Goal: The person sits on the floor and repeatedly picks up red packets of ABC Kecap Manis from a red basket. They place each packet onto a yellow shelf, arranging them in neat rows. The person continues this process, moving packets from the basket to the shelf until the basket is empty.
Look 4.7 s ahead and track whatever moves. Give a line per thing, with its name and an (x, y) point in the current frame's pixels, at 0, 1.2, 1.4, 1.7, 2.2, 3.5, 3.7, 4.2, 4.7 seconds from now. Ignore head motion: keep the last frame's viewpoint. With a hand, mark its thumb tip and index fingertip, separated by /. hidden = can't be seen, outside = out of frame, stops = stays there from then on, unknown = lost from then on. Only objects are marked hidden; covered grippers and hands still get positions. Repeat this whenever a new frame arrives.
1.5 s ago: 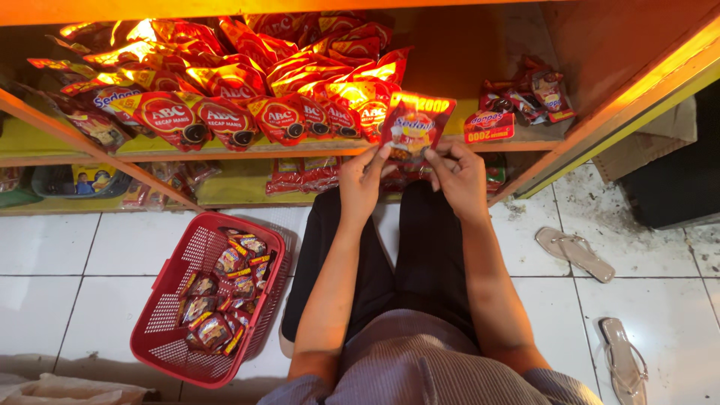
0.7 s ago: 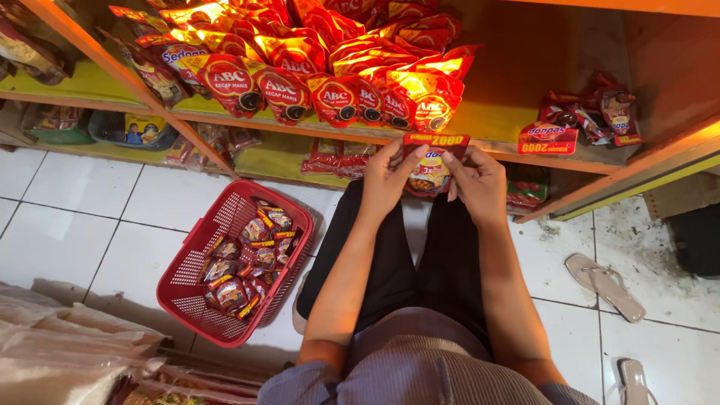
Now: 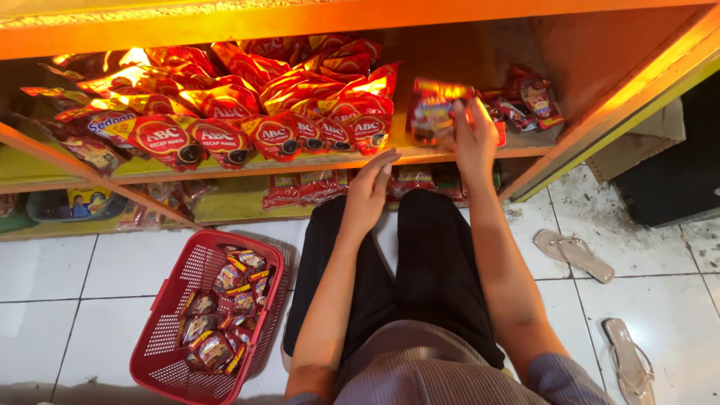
red Sedaap sauce packet: (439, 113) (427, 90) stops
red Sedaap sauce packet: (498, 133) (492, 129) (496, 129) (462, 145) (448, 147) (437, 139) (445, 134) (416, 147) (442, 148)
left hand: (390, 167)/(395, 154) (393, 173)/(397, 157) (409, 173)/(409, 159) (436, 152)/(433, 131) (422, 168)/(418, 149) (416, 182)/(411, 148) (420, 176)/(414, 147) (399, 147)/(406, 137) (429, 139)/(431, 137)
right hand: (456, 106)/(452, 114) (508, 146)/(497, 114) (505, 117)/(501, 117) (480, 123)/(469, 126) (465, 155)/(499, 112) (452, 167)/(448, 145) (463, 169)/(458, 141) (460, 159)/(483, 129) (452, 145)/(450, 137)

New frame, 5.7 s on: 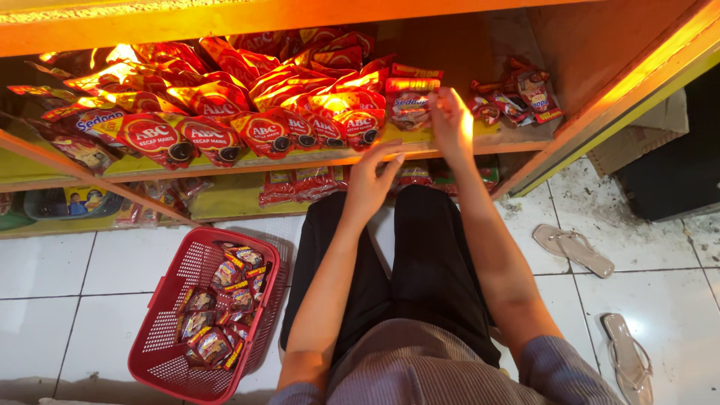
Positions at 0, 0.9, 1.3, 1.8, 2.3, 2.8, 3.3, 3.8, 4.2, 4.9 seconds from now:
red Sedaap sauce packet: (411, 105) (420, 85) stops
red Sedaap sauce packet: (485, 106) (485, 106) (491, 105) (432, 163) (422, 175) (413, 180) (417, 183) (421, 179) (417, 187) (419, 172)
left hand: (403, 155)/(401, 143) (412, 163)/(416, 152) (420, 171)/(426, 161) (431, 178)/(419, 144) (412, 164)/(415, 156) (399, 160)/(405, 156) (399, 162)/(410, 161) (403, 166)/(411, 169) (403, 169)/(410, 172) (414, 180)/(396, 150)
right hand: (429, 94)/(429, 92) (430, 130)/(447, 110) (478, 127)/(481, 118) (442, 169)/(440, 157) (432, 178)/(442, 159) (429, 193)/(434, 187) (429, 210)/(437, 201) (416, 206)/(417, 192) (436, 189)/(440, 166) (434, 173)/(437, 164)

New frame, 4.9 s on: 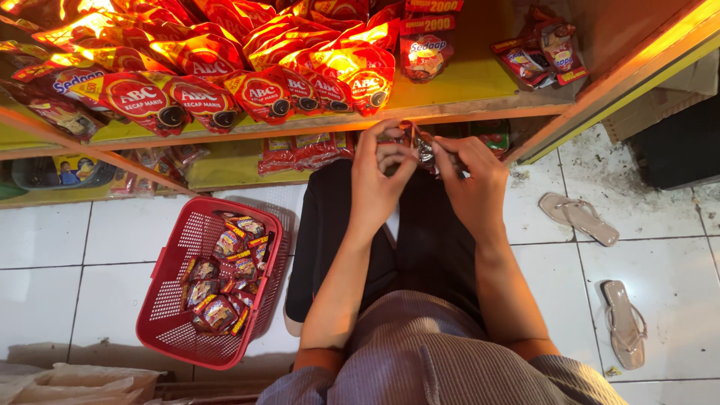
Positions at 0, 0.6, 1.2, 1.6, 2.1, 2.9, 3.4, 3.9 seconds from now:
red Sedaap sauce packet: (421, 147) (397, 129) (417, 124) (430, 117) (423, 77) (421, 54) stops
red sauce packet: (521, 63) (521, 63) (521, 63) (521, 63) (521, 63) (521, 63) (521, 61) (471, 88)
left hand: (415, 156)/(396, 124) (379, 102)/(394, 98) (414, 103)/(414, 96) (393, 105)/(394, 96) (397, 136)/(402, 116) (397, 138)/(404, 116) (396, 137)/(402, 114) (443, 125)/(442, 107)
right hand: (437, 148)/(439, 139) (425, 173)/(435, 140) (437, 108)/(437, 109) (452, 99)/(450, 101) (415, 81)/(441, 55) (408, 72)/(440, 52) (510, 91)/(526, 72) (471, 123)/(481, 111)

